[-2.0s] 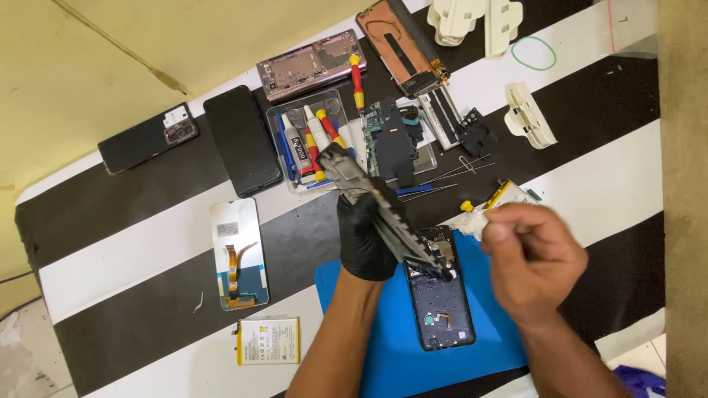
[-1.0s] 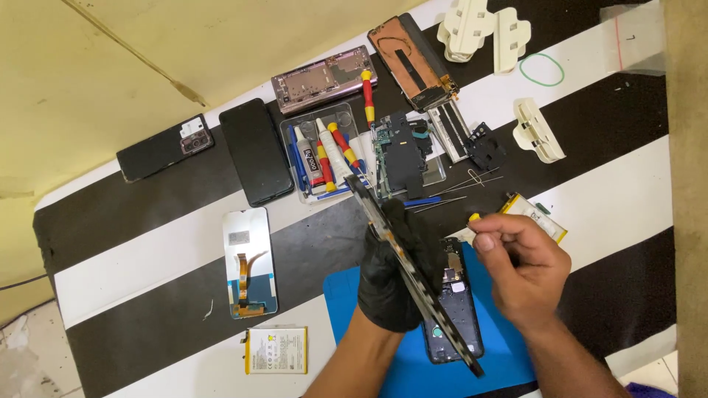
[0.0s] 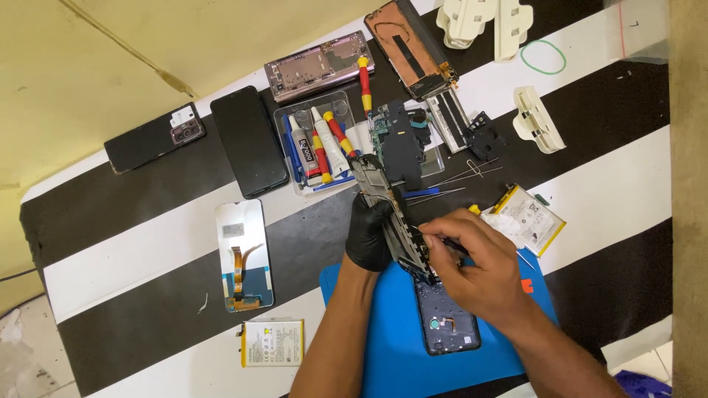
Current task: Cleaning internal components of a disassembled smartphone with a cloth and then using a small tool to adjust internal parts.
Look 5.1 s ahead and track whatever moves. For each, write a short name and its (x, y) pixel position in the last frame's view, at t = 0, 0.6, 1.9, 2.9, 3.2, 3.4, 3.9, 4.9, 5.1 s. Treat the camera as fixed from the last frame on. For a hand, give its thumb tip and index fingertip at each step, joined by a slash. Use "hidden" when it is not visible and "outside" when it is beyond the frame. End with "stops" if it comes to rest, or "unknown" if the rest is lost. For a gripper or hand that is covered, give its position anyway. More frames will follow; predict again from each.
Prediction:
gray metal phone midframe: (393, 219) (394, 218) (353, 201) (367, 203) (379, 192) (389, 182) (416, 156) (366, 168) (364, 169)
thin black precision screwdriver: (449, 243) (446, 243) (439, 256) (441, 246) (452, 240) (458, 234) (474, 219) (431, 242) (434, 239)
left hand: (402, 192)/(400, 180) (399, 195)/(395, 182) (362, 189)/(362, 177) (369, 190)/(363, 170) (372, 182)/(375, 162) (381, 179)/(380, 156) (407, 194)/(388, 149) (378, 181)/(384, 166) (386, 174)/(383, 161)
right hand: (433, 233)/(422, 229) (432, 232)/(418, 226) (421, 250)/(416, 240) (412, 250)/(410, 234) (424, 240)/(427, 227) (435, 230)/(437, 218) (455, 207)/(455, 198) (416, 236)/(406, 226) (417, 230)/(409, 221)

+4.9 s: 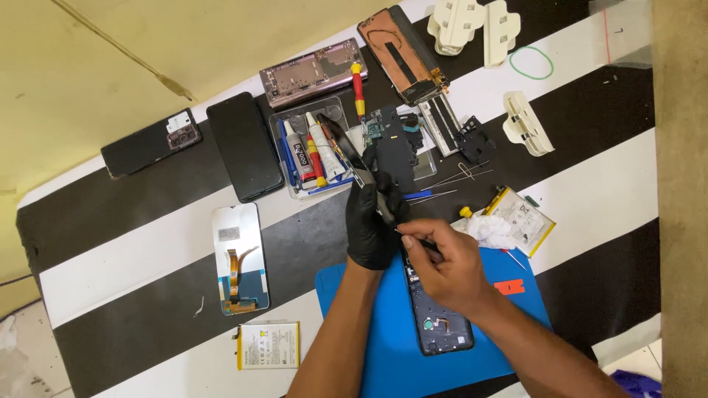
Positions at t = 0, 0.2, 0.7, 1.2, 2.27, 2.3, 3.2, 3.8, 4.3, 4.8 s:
gray metal phone midframe: (360, 171) (358, 172) (355, 172) (357, 175) (349, 172) (350, 172) (348, 175) stops
thin black precision screwdriver: (424, 243) (427, 241) (430, 243) (433, 242) stops
left hand: (372, 185)/(378, 169) (379, 177)/(377, 164) (380, 177)/(378, 164) (381, 180)/(377, 165) (401, 186)/(329, 170) (401, 187)/(330, 170) (394, 178)/(331, 168) (388, 175)/(336, 171) (386, 169)/(336, 169) (389, 169)/(328, 169)
right hand: (409, 238)/(399, 228) (410, 231)/(402, 223) (413, 234)/(402, 230) (413, 230)/(403, 229) (419, 227)/(408, 228) (421, 227)/(409, 229) (416, 225)/(403, 218) stops

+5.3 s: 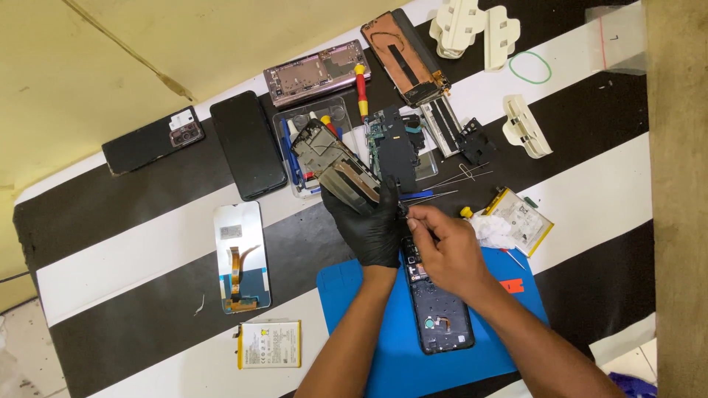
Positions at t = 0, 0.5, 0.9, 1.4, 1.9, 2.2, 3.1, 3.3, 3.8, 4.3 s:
right hand: (417, 225)/(405, 218) (411, 226)/(400, 214) (411, 224)/(398, 212) (410, 225)/(401, 215) (410, 225)/(399, 218) (407, 227)/(395, 216) (409, 226)/(397, 217) (408, 226)/(396, 218) (414, 226)/(406, 202) (410, 228)/(399, 205)

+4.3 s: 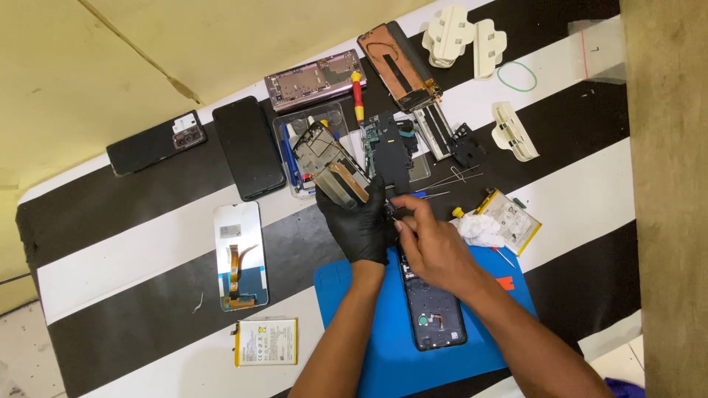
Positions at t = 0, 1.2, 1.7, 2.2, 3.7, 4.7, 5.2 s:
gray metal phone midframe: (341, 177) (347, 175) (348, 176) (344, 175) (368, 191) (360, 196) (344, 197)
thin black precision screwdriver: (413, 232) (423, 231) (426, 228) (423, 228) (434, 251) (441, 265) (441, 275)
left hand: (381, 166)/(312, 179) (387, 167)/(327, 175) (395, 177)/(323, 178) (390, 179)/(316, 178) (375, 180)/(390, 172) (379, 188)/(368, 170) (384, 192)/(335, 173)
right hand: (404, 227)/(394, 205) (415, 228)/(402, 216) (419, 222)/(404, 215) (416, 223)/(405, 215) (415, 237)/(414, 226) (421, 244)/(426, 240) (425, 250)/(431, 241)

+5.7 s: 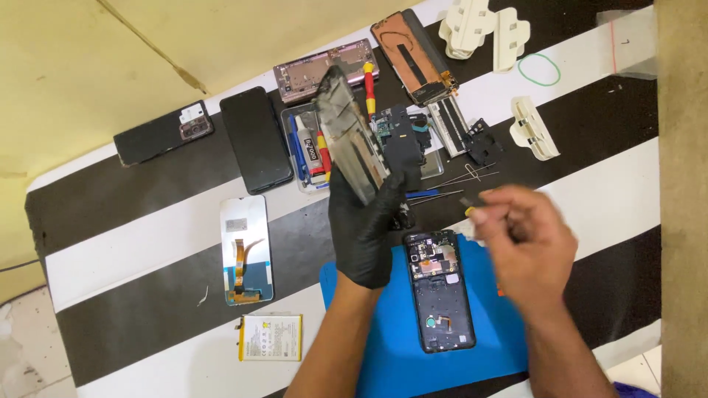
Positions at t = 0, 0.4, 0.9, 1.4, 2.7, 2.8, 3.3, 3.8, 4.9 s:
gray metal phone midframe: (360, 153) (398, 178) (403, 176) (409, 169) (429, 172) (425, 174) (349, 158) (417, 212) (416, 216)
thin black precision screwdriver: (490, 216) (496, 207) (518, 239) (520, 237) (538, 244) (533, 239) (557, 192) (535, 311) (522, 317)
left hand: (398, 177)/(354, 138) (424, 199)/(416, 162) (439, 195)/(402, 160) (446, 198)/(403, 160) (457, 205)/(427, 161) (454, 201)/(418, 156) (376, 173)/(376, 152) (432, 214)/(442, 246) (434, 221)/(440, 243)
right hand: (475, 211)/(486, 197) (471, 232)/(480, 173) (503, 240)/(516, 232) (503, 237)/(517, 231) (519, 239)/(535, 239) (516, 238)/(527, 234) (529, 189)/(550, 189) (500, 320)/(550, 302) (482, 312)/(536, 316)

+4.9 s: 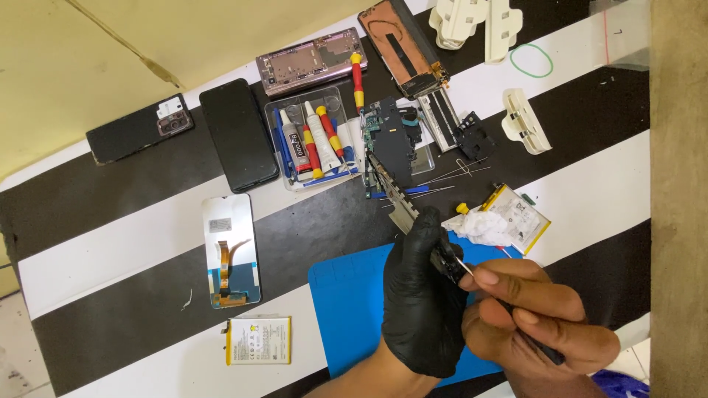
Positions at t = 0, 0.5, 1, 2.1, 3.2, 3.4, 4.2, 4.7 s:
gray metal phone midframe: (408, 213) (409, 213) (405, 213) (397, 184) (379, 184) (378, 184) (352, 171) (378, 176)
thin black precision screwdriver: (518, 321) (517, 319) (520, 321) (531, 308) (519, 302) (519, 302) (511, 287) (499, 281)
left hand: (426, 220)/(432, 241) (427, 217)/(435, 232) (433, 220)/(434, 231) (459, 234)/(391, 164) (439, 221)/(365, 161) (440, 222)/(362, 160) (406, 204)/(362, 157) (416, 198)/(389, 159)
right hand: (476, 315)/(532, 320) (476, 311)/(527, 318) (476, 315)/(526, 316) (506, 301)/(542, 305) (490, 279)/(523, 294) (487, 279)/(513, 291) (483, 276)/(513, 283) (470, 264)/(507, 278)

